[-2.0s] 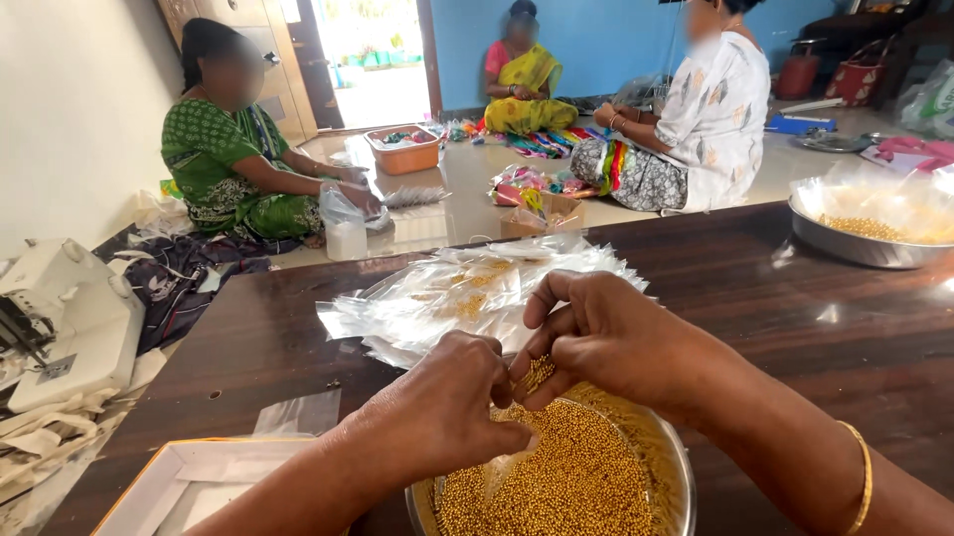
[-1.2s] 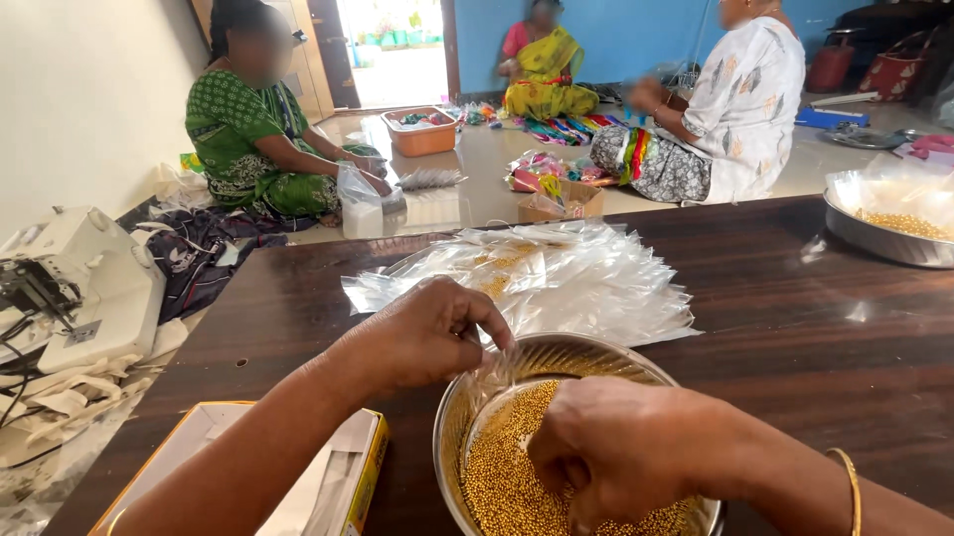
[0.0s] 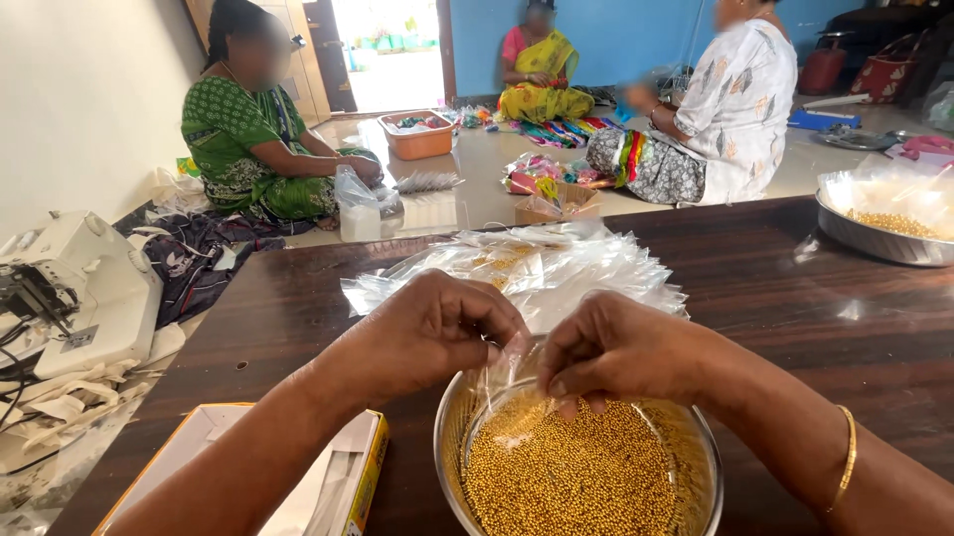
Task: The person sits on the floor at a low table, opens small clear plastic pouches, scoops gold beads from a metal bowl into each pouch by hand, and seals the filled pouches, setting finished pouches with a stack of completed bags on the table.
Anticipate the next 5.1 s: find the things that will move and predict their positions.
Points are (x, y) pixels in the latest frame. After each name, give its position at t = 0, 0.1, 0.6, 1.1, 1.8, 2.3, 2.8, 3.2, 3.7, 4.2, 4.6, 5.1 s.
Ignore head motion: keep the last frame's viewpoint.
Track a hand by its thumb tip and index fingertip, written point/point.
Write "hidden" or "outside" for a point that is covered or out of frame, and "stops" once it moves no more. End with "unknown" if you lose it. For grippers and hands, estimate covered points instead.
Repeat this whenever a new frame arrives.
small clear plastic pouch with gold beads: (516, 396) (519, 395) (530, 376) (493, 329) (521, 403) (540, 418) (526, 392) (538, 383) (529, 391) (537, 374) (547, 385) (547, 403)
left hand: (490, 366)/(515, 355) (488, 362)/(510, 353) (500, 360)/(503, 355) (482, 325)/(492, 325) (493, 378)/(507, 372) (513, 417)/(505, 409) (502, 345)/(499, 372) (502, 372)/(517, 354) (497, 343)/(500, 355) (510, 369)/(514, 320) (512, 378)/(524, 297) (520, 392)/(528, 288)
right hand: (556, 393)/(545, 396) (558, 390)/(550, 395) (561, 363)/(557, 370) (563, 420)/(575, 412) (572, 428)/(551, 432) (533, 364)/(514, 352) (592, 364)/(584, 363) (574, 370)/(550, 361) (560, 381)/(543, 382) (551, 322)/(540, 337) (552, 326)/(536, 334) (532, 361)/(518, 359)

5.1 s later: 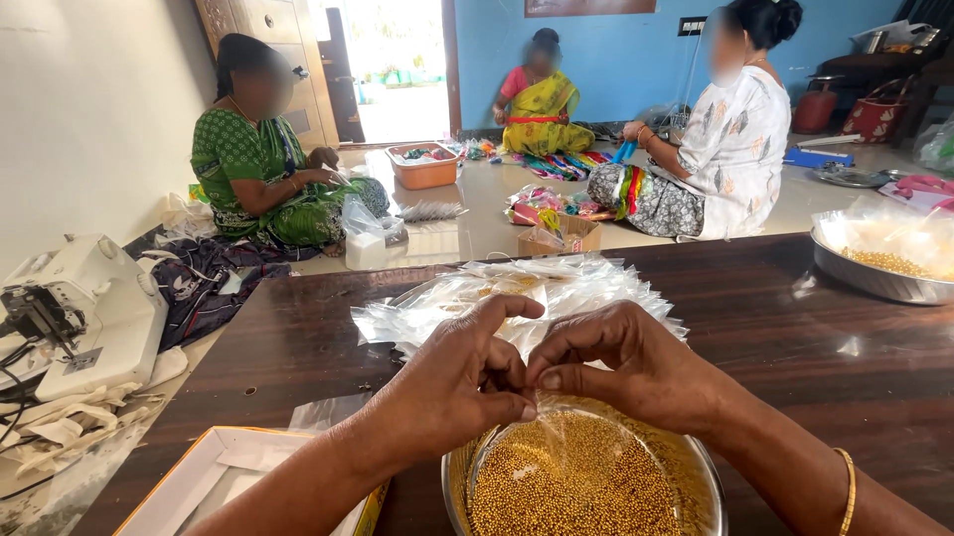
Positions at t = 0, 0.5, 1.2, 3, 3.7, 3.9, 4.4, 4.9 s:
left hand: (532, 416)/(538, 317) (516, 395)/(524, 324) (438, 264)/(434, 260) outside outside outside outside outside
right hand: (543, 386)/(528, 384) (543, 347)/(530, 350) (585, 282)/(576, 270) outside outside outside outside outside

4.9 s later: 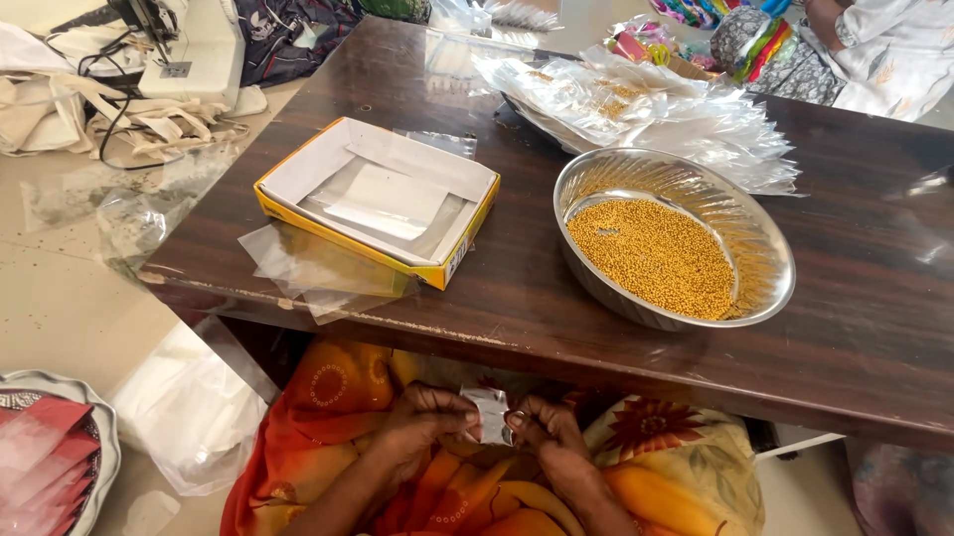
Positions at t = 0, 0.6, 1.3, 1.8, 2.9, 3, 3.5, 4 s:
empty crinkled clear plastic pouch: (486, 415) (485, 398) (502, 399) (505, 411) (476, 424) (475, 428) (486, 429) (455, 419)
left hand: (474, 419)/(479, 418) (472, 389)/(481, 392) (479, 411)/(488, 408) (494, 408)/(475, 417) (490, 412)/(481, 422) (491, 408)/(471, 427) (477, 411)/(480, 415) (458, 400)/(459, 400)
right hand: (510, 415)/(514, 432) (512, 422)/(495, 417) (516, 410)/(508, 413) (521, 411)/(522, 405) (474, 451)/(484, 408) (474, 449)/(485, 404) (504, 431)/(504, 396) (564, 401)/(557, 384)

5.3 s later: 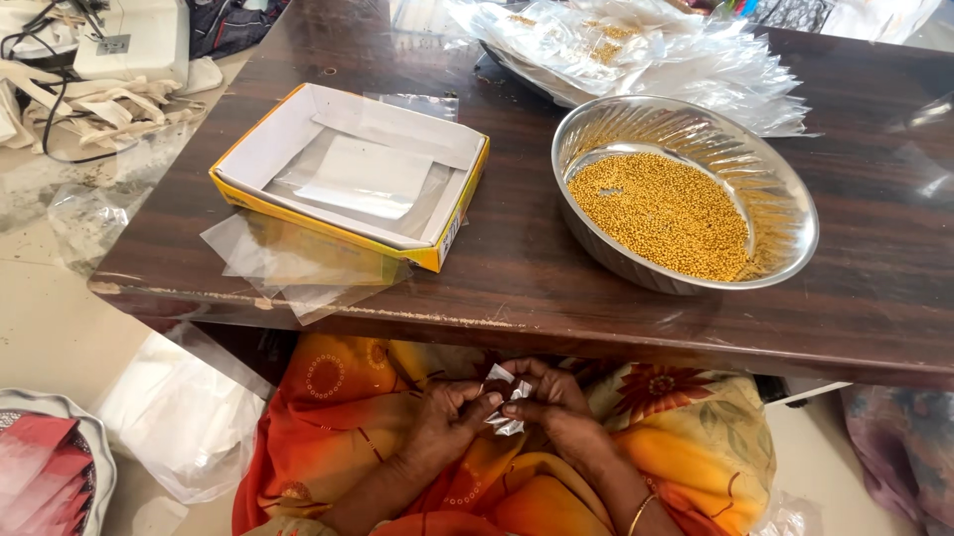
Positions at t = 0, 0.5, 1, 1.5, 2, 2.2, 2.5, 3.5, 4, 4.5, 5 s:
empty crinkled clear plastic pouch: (505, 400) (495, 409) (487, 407) (469, 400) (471, 400) (475, 400) (476, 383) (486, 415) (489, 420) (482, 414) (467, 374)
left hand: (499, 399)/(504, 411) (471, 391)/(479, 393) (475, 390)/(472, 396) (459, 372)/(461, 388) (459, 368)/(452, 386) (452, 366)/(446, 386) (447, 358)/(451, 366) (480, 396)/(470, 412) (473, 390)/(479, 388) (479, 394)/(469, 408) (445, 370)/(449, 361)
right hand: (505, 411)/(499, 373) (511, 397)/(507, 366) (510, 377)/(523, 356) (476, 442)/(473, 373) (479, 444)/(476, 367) (506, 401)/(492, 374) (503, 389)/(500, 401) (498, 405)/(496, 402) (505, 393)/(507, 402) (500, 405)/(496, 400) (542, 444)/(531, 390)

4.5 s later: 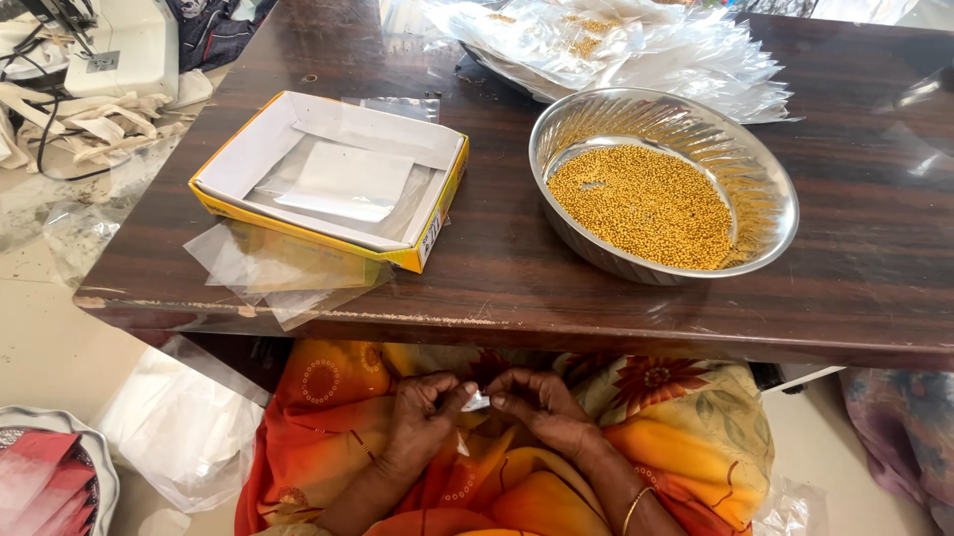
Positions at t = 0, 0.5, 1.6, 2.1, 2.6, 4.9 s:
empty crinkled clear plastic pouch: (477, 412) (461, 374) (484, 433) hidden hidden hidden
left hand: (473, 393)/(464, 407) (439, 370)/(442, 361) (475, 397)/(479, 398) (482, 436)/(484, 434) (126, 289)/(106, 273) (349, 189)/(342, 181)
right hand: (494, 403)/(491, 399) (539, 440)/(526, 387) (499, 415)/(496, 416) (521, 418)/(521, 424) (507, 343)/(511, 316) unknown

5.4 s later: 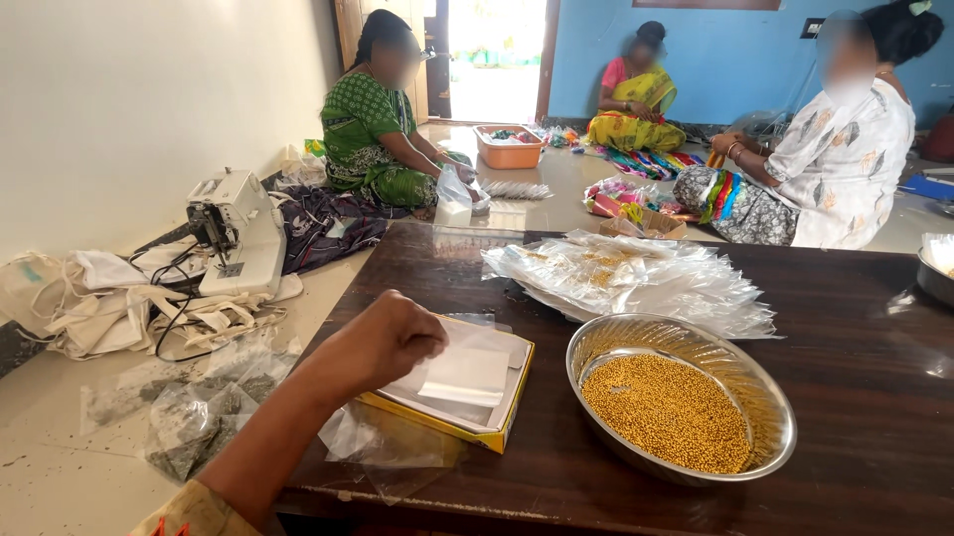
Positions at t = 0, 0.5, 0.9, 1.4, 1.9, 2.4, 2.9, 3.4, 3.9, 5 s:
empty small clear plastic pouch: (443, 365) outside outside outside outside outside outside stops
left hand: (446, 357)/(444, 353) outside outside outside outside outside outside outside outside outside

